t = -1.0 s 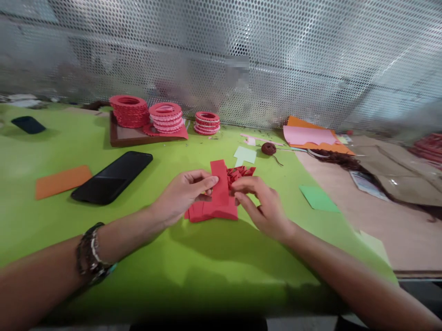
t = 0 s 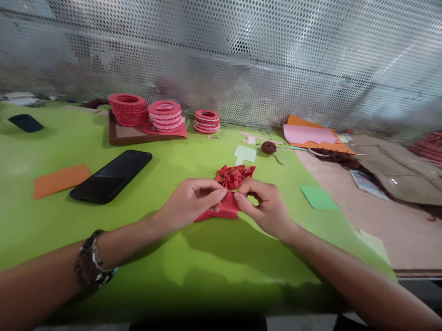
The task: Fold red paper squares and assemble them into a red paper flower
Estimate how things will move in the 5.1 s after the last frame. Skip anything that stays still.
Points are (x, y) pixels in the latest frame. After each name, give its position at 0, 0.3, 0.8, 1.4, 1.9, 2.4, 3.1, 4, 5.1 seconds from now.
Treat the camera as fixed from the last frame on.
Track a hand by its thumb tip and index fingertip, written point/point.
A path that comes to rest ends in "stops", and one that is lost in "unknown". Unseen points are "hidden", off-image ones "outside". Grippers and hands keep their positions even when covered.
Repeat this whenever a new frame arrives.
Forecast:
red paper strip: (228, 194) (228, 197) (228, 199) (229, 201) (230, 198) (232, 200) (231, 204) (229, 191) (225, 192)
left hand: (225, 194)/(227, 205) (229, 198)/(228, 207) (227, 200)/(222, 214) (225, 198)/(219, 214) (222, 192)/(218, 207) (224, 197)/(221, 213) (230, 203)/(235, 213) (228, 201)/(228, 194) (232, 204)/(229, 200)
right hand: (235, 195)/(242, 208) (233, 195)/(241, 208) (230, 197)/(239, 210) (232, 196)/(238, 208) (234, 190)/(229, 202) (238, 190)/(243, 211) (236, 196)/(229, 200) (243, 202)/(230, 202) (232, 194)/(234, 191)

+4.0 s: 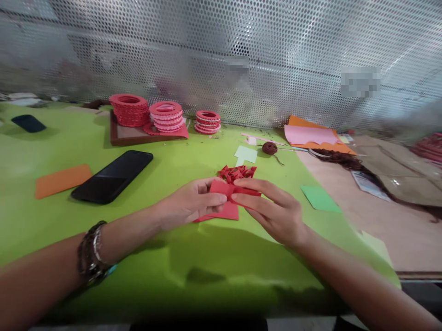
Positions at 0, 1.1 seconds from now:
right hand: (244, 203)/(231, 202) (233, 194)/(236, 192)

